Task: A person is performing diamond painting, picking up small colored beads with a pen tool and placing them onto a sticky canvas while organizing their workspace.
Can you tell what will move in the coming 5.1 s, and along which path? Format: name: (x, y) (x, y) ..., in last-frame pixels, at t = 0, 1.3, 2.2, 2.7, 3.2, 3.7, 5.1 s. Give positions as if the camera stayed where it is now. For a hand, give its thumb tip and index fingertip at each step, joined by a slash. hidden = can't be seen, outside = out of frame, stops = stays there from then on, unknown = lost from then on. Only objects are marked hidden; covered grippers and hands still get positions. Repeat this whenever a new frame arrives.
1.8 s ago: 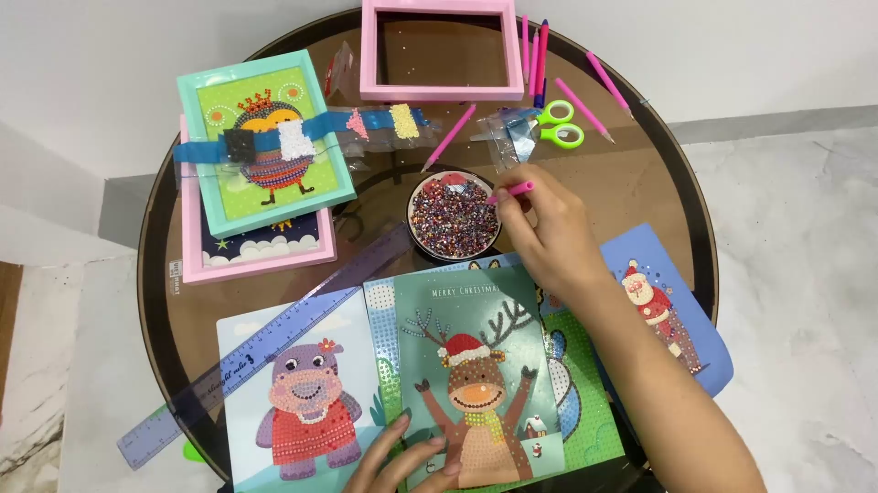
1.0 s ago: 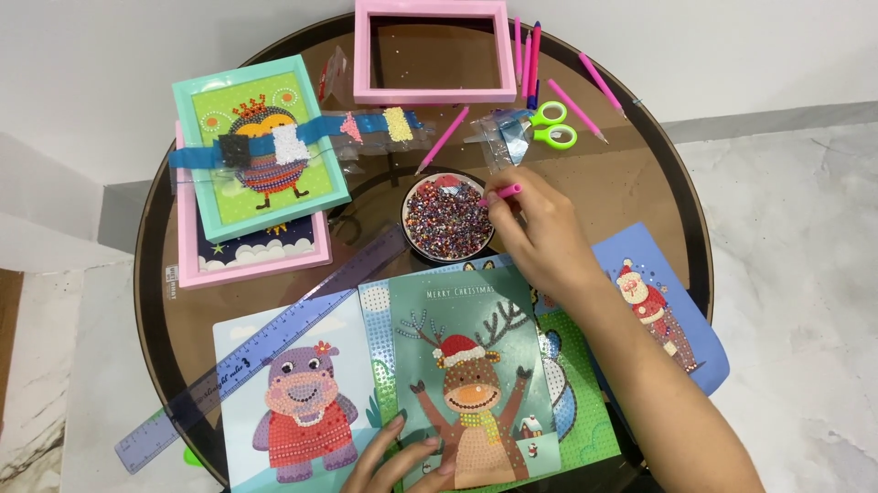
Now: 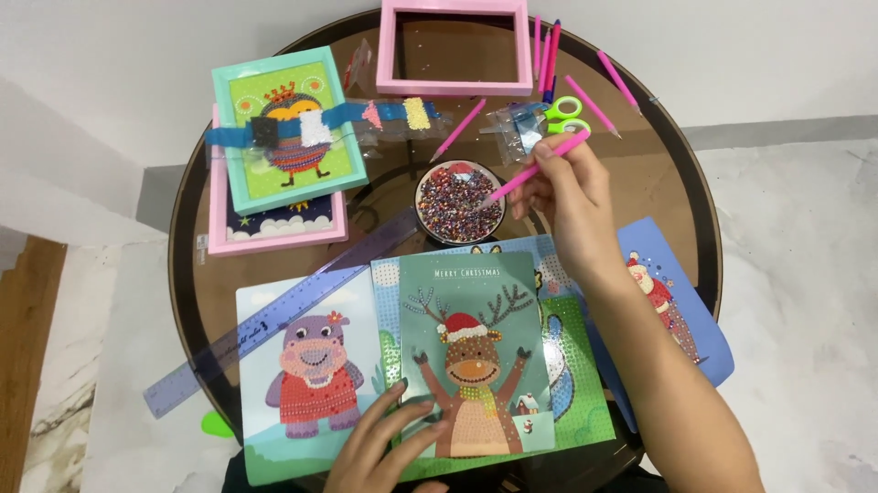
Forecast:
pink diamond painting pen: (535, 168) (486, 286) hidden hidden hidden hidden hidden
left hand: (448, 490)/(444, 422) (445, 459)/(441, 399) (457, 466)/(440, 403) stops
right hand: (540, 149)/(533, 161) (450, 240)/(438, 264) (467, 264)/(528, 281) (464, 282)/(518, 288) (472, 284)/(519, 287) (458, 303)/(510, 309) (448, 320)/(503, 317)

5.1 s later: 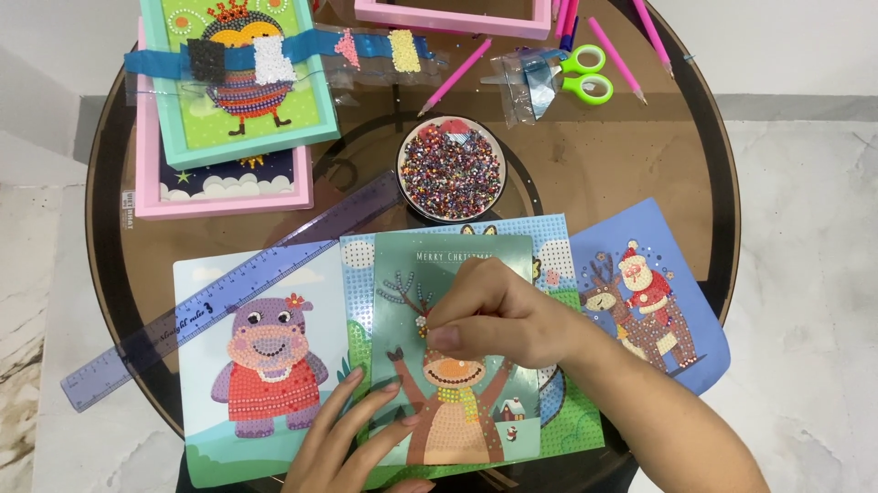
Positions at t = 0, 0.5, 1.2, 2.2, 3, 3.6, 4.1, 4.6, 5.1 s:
pink diamond painting pen: hidden hidden hidden hidden hidden (594, 238) (577, 223) (562, 209) (548, 197)
left hand: (429, 481)/(419, 414) (428, 481)/(418, 417) (428, 479)/(418, 414) (430, 480)/(420, 414) (429, 483)/(417, 415) (425, 486)/(412, 413) outside/(401, 416) outside/(409, 430) outside/(406, 420)
right hand: (428, 339)/(497, 335) (431, 331)/(503, 330) (430, 342)/(495, 337) (429, 338)/(496, 336) (424, 343)/(491, 335) (743, 163)/(715, 214) (440, 367)/(481, 288) (448, 401)/(481, 306) (522, 199)/(510, 145)

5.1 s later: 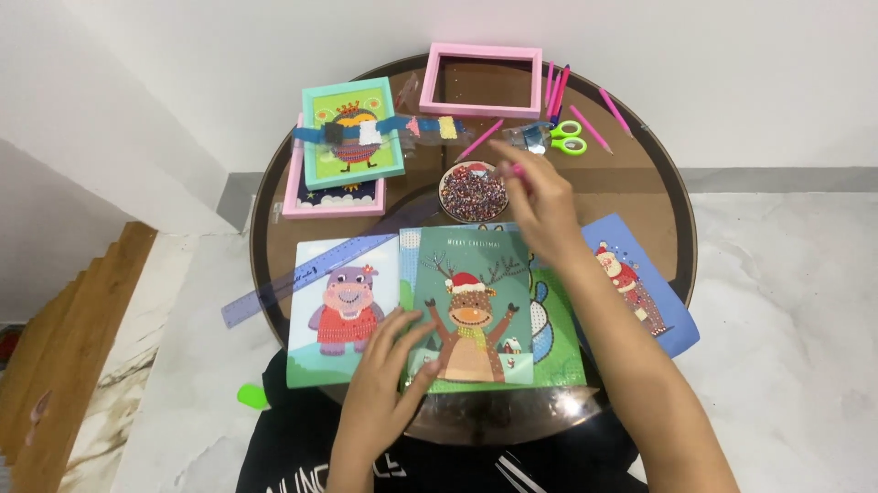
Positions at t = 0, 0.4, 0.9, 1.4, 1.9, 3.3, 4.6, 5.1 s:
pink diamond painting pen: (517, 171) (513, 174) (513, 152) (520, 148) (500, 164) (487, 168) (477, 172) (476, 172)
left hand: (437, 363)/(434, 322) (439, 371)/(441, 333) (437, 372)/(441, 336) (409, 376)/(418, 345) (433, 189)/(438, 170) (419, 208)/(441, 191) (423, 210)/(435, 198) (421, 211)/(435, 199)
right hand: (503, 173)/(494, 144) (528, 143)/(498, 172) (486, 166)/(501, 153) (505, 154)/(506, 145) (489, 164)/(487, 158) (477, 173)/(474, 159) (472, 176)/(468, 164) (471, 177)/(466, 165)

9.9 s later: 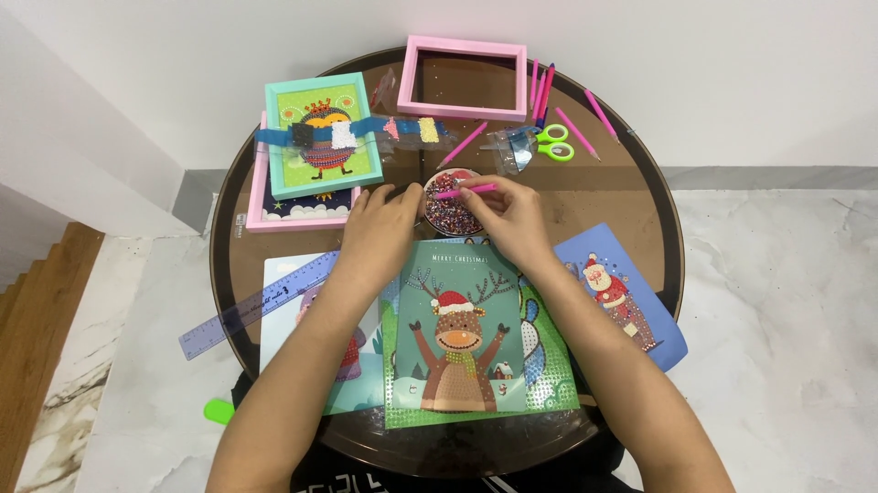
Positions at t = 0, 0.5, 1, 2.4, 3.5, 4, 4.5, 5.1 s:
pink diamond painting pen: (465, 190) (471, 186) (484, 178) (487, 186) (502, 185) (514, 180) (531, 179) (539, 177)
left hand: (400, 231)/(417, 216) (405, 225)/(424, 196) (414, 231)/(438, 206) (433, 214)/(439, 210) (446, 217)/(443, 210) (445, 216)/(453, 210) (453, 235)/(468, 227) (447, 218)/(462, 210)
right hand: (461, 194)/(459, 179) (470, 185)/(467, 175) (482, 177)/(480, 170) (481, 177)/(482, 179) (500, 178)/(497, 180) (515, 169)/(511, 177) (536, 165)/(528, 173) (545, 162)/(535, 167)

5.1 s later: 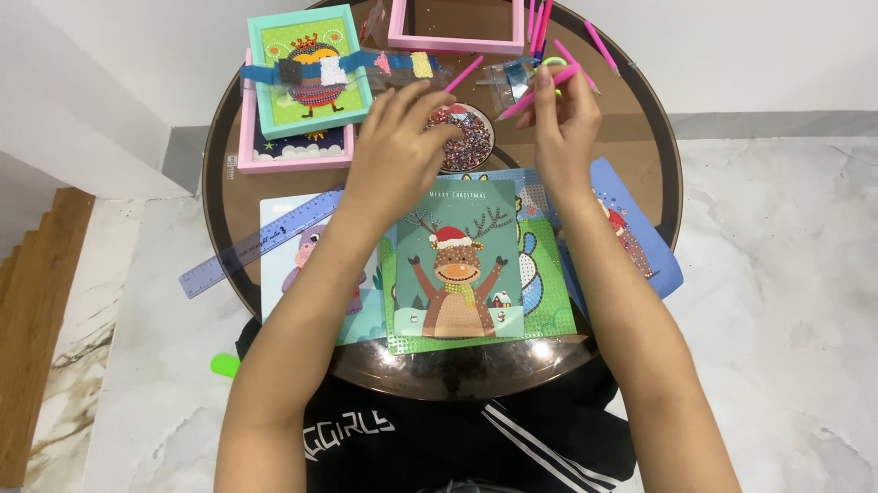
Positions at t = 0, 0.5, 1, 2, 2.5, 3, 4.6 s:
pink diamond painting pen: (538, 92) (541, 93) (512, 103) (506, 102) (536, 90) (522, 102) (486, 105)
left hand: (444, 144)/(459, 134) (429, 114)/(444, 115) (429, 73)/(447, 91) (413, 248)/(441, 267) (366, 323)/(365, 309) (370, 317)/(383, 319) (375, 316)/(386, 320)
right hand: (544, 74)/(533, 82) (547, 75)/(534, 87) (506, 94)/(503, 107) (500, 94)/(497, 106) (534, 70)/(529, 94) (517, 87)/(514, 110) (484, 102)/(480, 115)

